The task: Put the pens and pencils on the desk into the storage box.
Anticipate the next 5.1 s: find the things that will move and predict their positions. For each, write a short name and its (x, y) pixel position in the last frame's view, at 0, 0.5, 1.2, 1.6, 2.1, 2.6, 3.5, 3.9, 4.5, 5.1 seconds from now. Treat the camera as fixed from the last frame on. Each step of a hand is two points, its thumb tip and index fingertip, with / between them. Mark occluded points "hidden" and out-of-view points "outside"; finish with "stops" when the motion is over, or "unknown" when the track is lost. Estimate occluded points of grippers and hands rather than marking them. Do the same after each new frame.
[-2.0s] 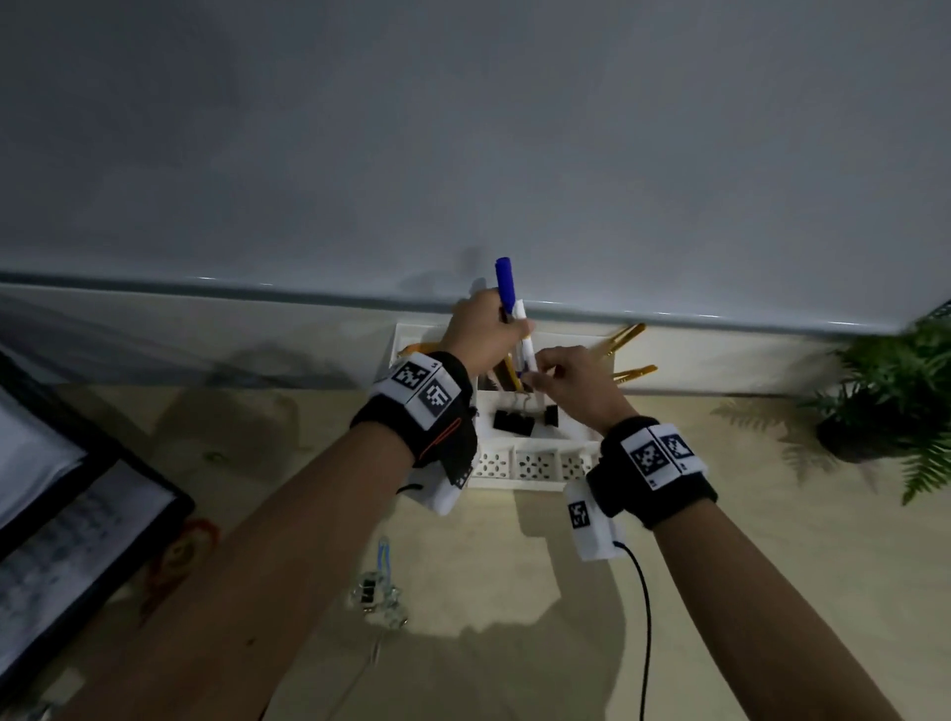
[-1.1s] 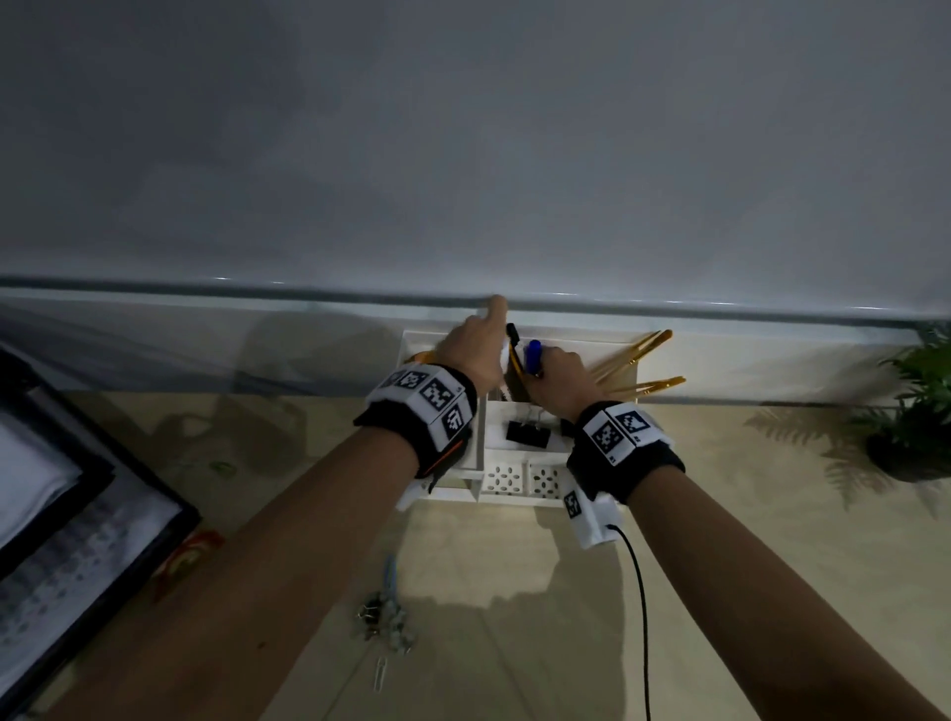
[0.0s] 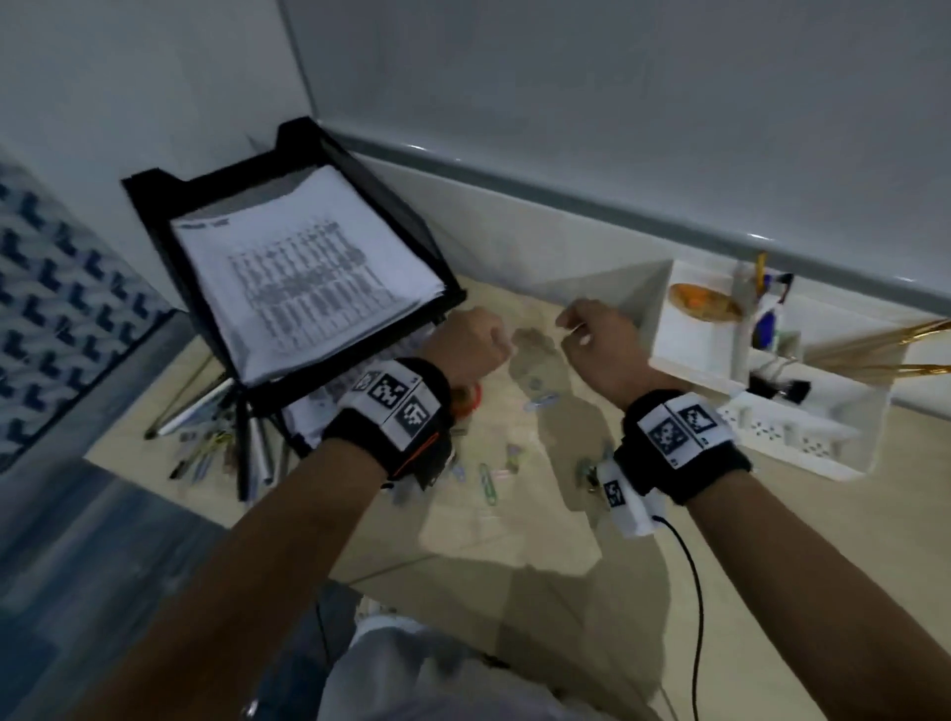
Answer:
red bracelet: (465, 398) (449, 402) (494, 407) (626, 359) (688, 346) (692, 353) stops
oval wooden tag with orange fruit picture: hidden hidden (400, 475) (465, 448) (520, 366) (747, 267) (699, 312) (696, 312) (696, 327) (696, 327)
left hand: (510, 336)/(501, 351) (335, 488)/(355, 440) (401, 497)/(395, 433) (466, 477)/(446, 421) (525, 376)/(527, 356) (741, 274)/(737, 270) (698, 286)/(720, 288) (679, 298)/(701, 282) (366, 450)/(370, 460) (199, 419)/(195, 427)
right hand: (576, 341)/(563, 327) (453, 419)/(455, 392) (496, 398)/(503, 404) (626, 332)/(618, 329) (713, 350)/(696, 354) (765, 252)/(749, 252) (741, 300)/(732, 300) (720, 317)/(715, 317) (424, 392)/(429, 405) (268, 495)/(271, 507)

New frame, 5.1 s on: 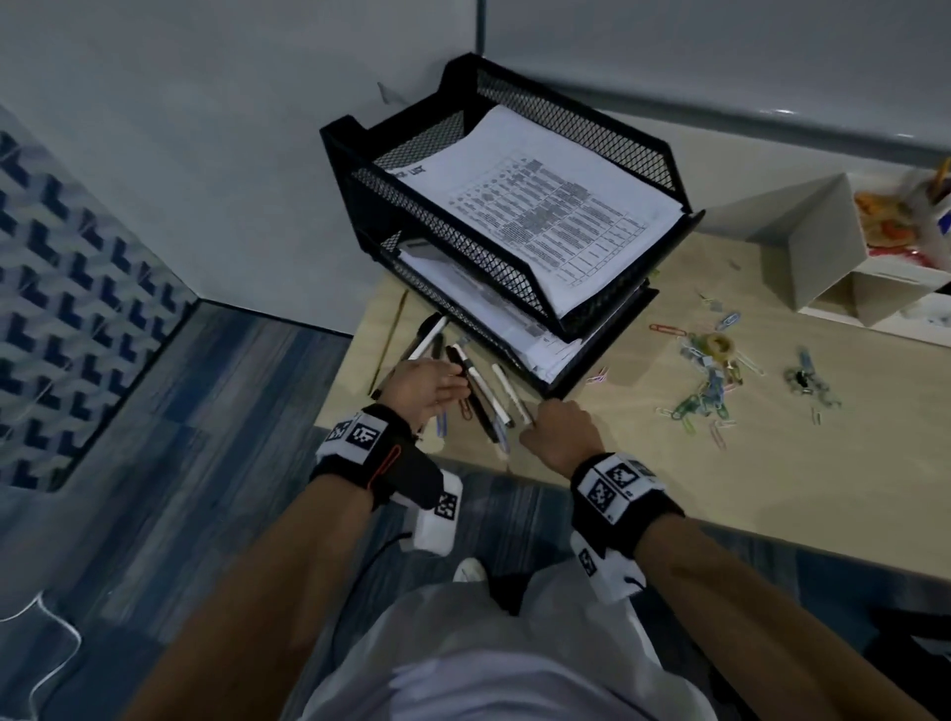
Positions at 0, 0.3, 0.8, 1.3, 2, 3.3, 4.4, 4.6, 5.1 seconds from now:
bunch of white pens: (508, 392) (522, 383) (396, 401) (428, 377) (382, 385) (855, 221) outside (949, 216) outside
black marker pen: (478, 407) (476, 402) (473, 394) (465, 371) (390, 362) (876, 230) outside outside outside
black-capped clear pen: hidden hidden hidden hidden hidden (909, 312) outside outside outside
left hand: (455, 366)/(464, 372) (493, 393)/(508, 351) (406, 362)/(420, 382) (423, 340)/(430, 348) (377, 340)/(393, 352) (904, 159)/(887, 213) outside (940, 217)/outside outside
right hand: (527, 432)/(545, 440) (523, 382)/(527, 389) (501, 403)/(502, 402) (484, 414)/(470, 404) (433, 393)/(423, 400) (902, 343)/(898, 337) outside outside/(949, 225) outside

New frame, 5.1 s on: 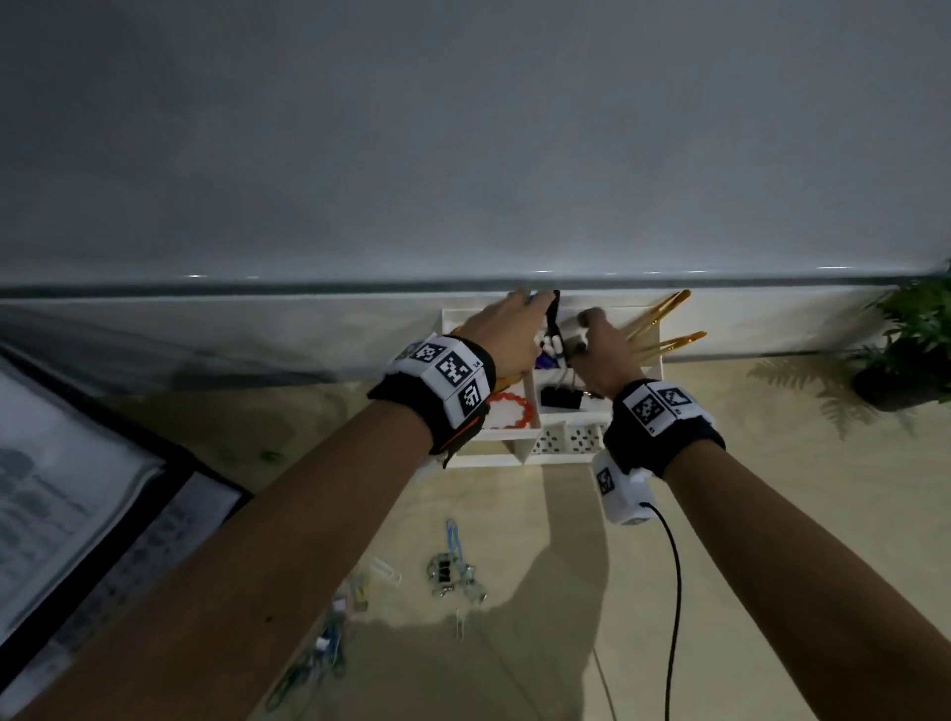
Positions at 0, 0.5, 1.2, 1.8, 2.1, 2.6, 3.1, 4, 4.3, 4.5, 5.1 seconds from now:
slim white pen: outside outside outside outside outside outside outside (266, 616) (486, 406) (563, 320) (598, 344)
black ballpoint pen: outside outside outside outside outside outside outside (277, 620) (493, 390) (568, 306) (590, 312)
thin gold paintbrush: outside outside outside outside outside outside outside (482, 551) (688, 352) (692, 322) (667, 344)
left hand: (532, 345)/(556, 294) (267, 574)/(285, 561) outside outside outside outside outside (326, 546)/(312, 607) (516, 334)/(510, 385) (587, 280)/(577, 296) (591, 316)/(594, 316)
right hand: (578, 351)/(580, 326) (348, 514)/(313, 522) outside outside outside outside outside (445, 597)/(445, 593) (669, 369)/(658, 375) (693, 318)/(682, 329) (610, 325)/(601, 303)

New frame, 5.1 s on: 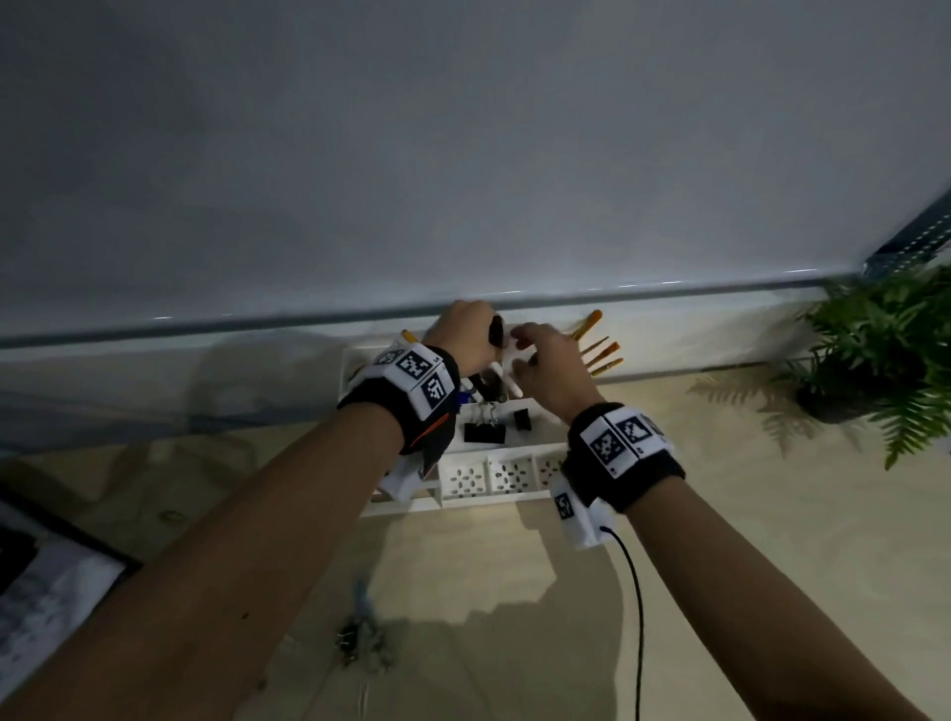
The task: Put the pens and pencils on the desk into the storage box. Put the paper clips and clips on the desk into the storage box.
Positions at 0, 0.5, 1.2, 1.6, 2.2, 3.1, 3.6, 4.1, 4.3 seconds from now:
slim white pen: (507, 379) (474, 381) (485, 361) (469, 374) hidden hidden hidden hidden hidden
black ballpoint pen: (496, 345) (479, 333) (450, 362) stops
small yellowish tape roll: hidden hidden hidden hidden hidden (270, 546) (392, 444) (473, 465) (459, 479)
clear bead bracelet: (361, 644) (361, 644) (361, 644) (361, 644) (347, 636) (368, 443) (379, 449) (389, 454) (388, 456)
small black binder clip: (348, 638) (348, 638) (348, 638) (348, 638) (345, 635) (390, 640) stops
left hand: (498, 349)/(504, 348) (480, 337)/(479, 329) (452, 322)/(432, 298) (413, 345)/(428, 328) (245, 572)/(245, 576) (282, 511)/(286, 517) (388, 403)/(401, 431) (382, 452)/(370, 453) (372, 453)/(383, 447)
right hand: (521, 356)/(514, 332) (500, 371)/(484, 366) (488, 367)/(488, 367) (489, 396)/(480, 367) (338, 653)/(354, 621) (376, 437)/(358, 457) (393, 450)/(400, 437) (477, 463)/(471, 462) (472, 474)/(461, 475)

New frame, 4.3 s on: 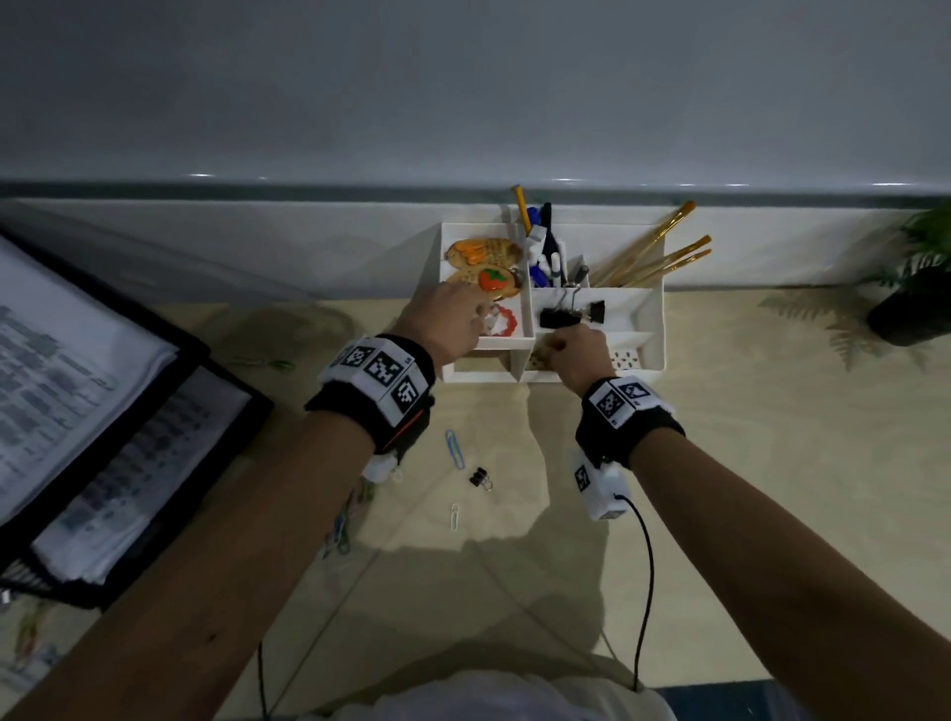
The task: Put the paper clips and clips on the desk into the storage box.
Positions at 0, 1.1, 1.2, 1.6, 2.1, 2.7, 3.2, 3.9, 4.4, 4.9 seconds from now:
large blue paper clip: (377, 406) (377, 406) (377, 406) (370, 413) hidden hidden hidden hidden (381, 442) (398, 449)
handful of colored paper clips: hidden hidden hidden (320, 462) (323, 429) (327, 394) (259, 451) (254, 454) (250, 457) (288, 447)
large orange paper clip: hidden (288, 449) (288, 449) (288, 449) (288, 449) (288, 449) (288, 449) (300, 448) (224, 457) hidden
left hand: (480, 308)/(485, 309) (293, 462)/(307, 468) (297, 466)/(326, 463) (297, 422)/(301, 441) (337, 378)/(342, 364) (327, 395)/(325, 396) (255, 433)/(255, 432) (284, 453)/(284, 448) (236, 426)/(229, 449) (316, 469)/(324, 461)
right hand: (554, 352)/(541, 354) (387, 468)/(396, 462) (384, 470)/(393, 464) (356, 405)/(347, 419) (379, 425)/(378, 426) (358, 406)/(368, 416) (336, 428)/(335, 439) (321, 445)/(329, 444) (353, 435)/(345, 433) (381, 464)/(390, 474)

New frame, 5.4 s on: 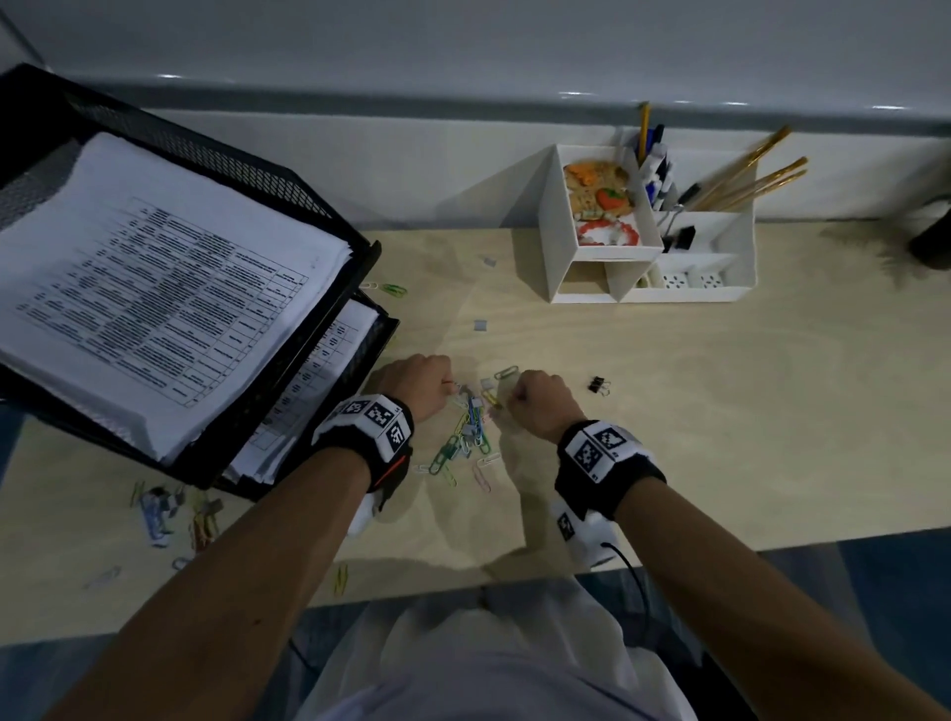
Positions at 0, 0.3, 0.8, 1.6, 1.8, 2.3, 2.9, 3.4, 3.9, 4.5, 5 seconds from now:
large blue paper clip: (550, 365) (572, 368) hidden hidden hidden hidden hidden hidden hidden hidden hidden
handful of colored paper clips: (456, 350) (475, 345) (620, 373) (719, 273) stops
left hand: (452, 383)/(441, 384) (473, 336)/(472, 348) (660, 302)/(656, 326) (735, 215)/(753, 239) (724, 210)/(730, 245) (556, 314)/(569, 325) (457, 378)/(462, 386) (453, 391)/(463, 396) (435, 362)/(447, 356) (438, 438)/(429, 451) (451, 413)/(450, 444)
right hand: (513, 400)/(519, 410) (561, 358)/(574, 362) (719, 333)/(725, 340) (745, 252)/(736, 257) (760, 245)/(743, 251) (644, 370)/(640, 381) (551, 415)/(557, 412) (514, 373)/(501, 365) (513, 376)/(504, 378) (477, 417)/(490, 421) (508, 406)/(515, 404)

